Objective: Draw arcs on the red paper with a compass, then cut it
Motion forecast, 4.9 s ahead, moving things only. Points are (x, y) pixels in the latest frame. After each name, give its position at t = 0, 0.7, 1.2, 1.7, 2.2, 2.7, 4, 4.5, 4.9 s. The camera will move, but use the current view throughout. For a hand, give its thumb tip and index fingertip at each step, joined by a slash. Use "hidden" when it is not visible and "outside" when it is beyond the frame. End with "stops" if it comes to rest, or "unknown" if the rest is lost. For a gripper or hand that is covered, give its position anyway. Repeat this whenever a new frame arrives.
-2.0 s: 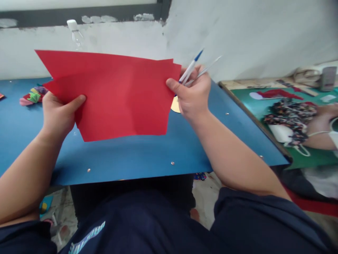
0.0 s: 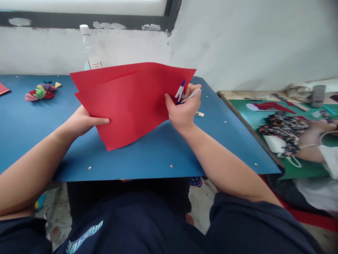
red paper sheets: (132, 102) (126, 93) (131, 99) (128, 99) (126, 100) (128, 89) (129, 101) (138, 135) (138, 136)
white and blue drawing compass: (183, 96) (174, 105) (172, 101) (174, 96) (169, 101) (163, 102) (177, 96) (134, 97) (127, 95)
left hand: (115, 121)/(109, 100) (103, 101)/(93, 98) (112, 112)/(103, 105) (111, 111)/(104, 104) (105, 106)/(100, 103) (108, 109)/(105, 106) (99, 99)/(99, 100) (122, 120)/(122, 121) (123, 122)/(124, 124)
right hand: (165, 94)/(181, 97) (160, 99)/(173, 105) (155, 101)/(174, 103) (156, 97)/(174, 99) (153, 99)/(171, 103) (147, 100)/(164, 104) (163, 93)/(176, 97) (125, 101)/(126, 98) (113, 103)/(118, 103)

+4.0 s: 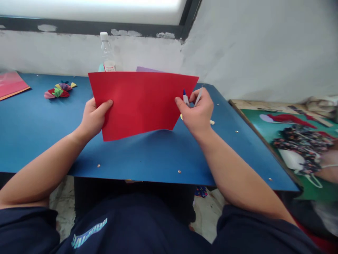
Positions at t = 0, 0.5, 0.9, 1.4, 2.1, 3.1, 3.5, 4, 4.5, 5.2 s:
red paper sheets: (140, 103) (147, 136) (146, 137) (146, 135) (146, 135) (145, 134) (146, 136) (144, 143) stops
white and blue drawing compass: (190, 101) (146, 100) (141, 97) (141, 96) (140, 96) (163, 108) (183, 114) (175, 118) (173, 118) (179, 117)
left hand: (114, 99)/(113, 100) (133, 121)/(132, 122) (135, 123)/(134, 125) (136, 122)/(135, 126) (135, 122)/(134, 126) (123, 110)/(125, 116) (126, 114)/(128, 118) (117, 121)/(117, 117) unknown
right hand: (174, 97)/(188, 102) (137, 103)/(138, 100) (127, 104)/(131, 104) (123, 102)/(132, 102) (123, 103)/(131, 103) (156, 118)/(157, 115) (170, 122)/(174, 118) (165, 125)/(172, 124) (165, 124)/(168, 123) (171, 124)/(174, 123)

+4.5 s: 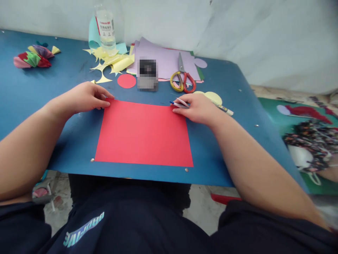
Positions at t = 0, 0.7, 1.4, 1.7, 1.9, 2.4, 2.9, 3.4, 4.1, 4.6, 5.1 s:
white and blue drawing compass: (182, 104) (190, 103) (189, 104) (189, 105) (189, 105) (189, 105) (187, 109) (185, 110) (184, 112) (153, 106) (126, 88)
right hand: (171, 111)/(175, 110) (178, 111)/(182, 110) (180, 111)/(183, 110) (180, 111)/(181, 109) (181, 111)/(181, 109) (181, 111)/(181, 109) (174, 118)/(180, 114) (173, 119)/(182, 116) (174, 120)/(180, 118) (129, 98)/(146, 111) (102, 87)/(115, 95)

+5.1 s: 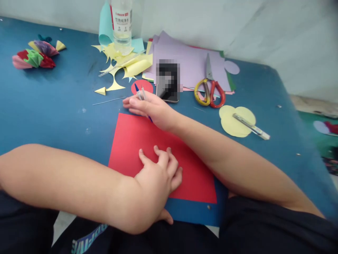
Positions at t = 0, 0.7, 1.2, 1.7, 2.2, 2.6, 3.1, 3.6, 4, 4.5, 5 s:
white and blue drawing compass: (144, 103) (149, 114) (149, 109) (127, 105) (128, 108) (128, 108) (127, 109) (127, 109) (127, 109) (126, 110) (129, 111)
left hand: (171, 225)/(182, 167) (173, 220)/(182, 168) (175, 222)/(181, 169) (173, 226)/(184, 172) (175, 226)/(183, 171) (175, 227)/(183, 172) (173, 227)/(184, 171) (173, 227)/(183, 173) (173, 228)/(186, 173) stops
right hand: (115, 103)/(129, 109) (143, 124)/(141, 111) (143, 114)/(141, 107) (123, 107)/(117, 101) (127, 111)/(121, 106) (127, 111)/(121, 105) (127, 111)/(119, 104) (127, 112)/(118, 105) (126, 111)/(117, 105) (124, 110)/(117, 104) (126, 109)/(123, 99)

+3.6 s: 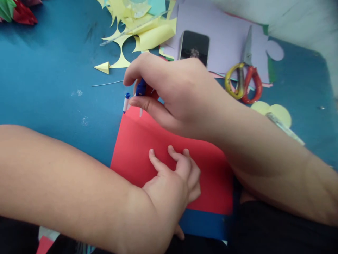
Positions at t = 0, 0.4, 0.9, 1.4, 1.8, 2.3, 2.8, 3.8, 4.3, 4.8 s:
white and blue drawing compass: (137, 94) (137, 94) (136, 95) (143, 96) (144, 98) (145, 97) (144, 98) stops
right hand: (137, 97)/(124, 87) (137, 97)/(123, 86) (135, 94)/(123, 85) (141, 93)/(134, 77) (135, 80)/(127, 72) (138, 71)/(123, 77) (135, 79)/(135, 76) (125, 76)/(138, 71) (127, 74)/(140, 70) (137, 74)/(137, 74)

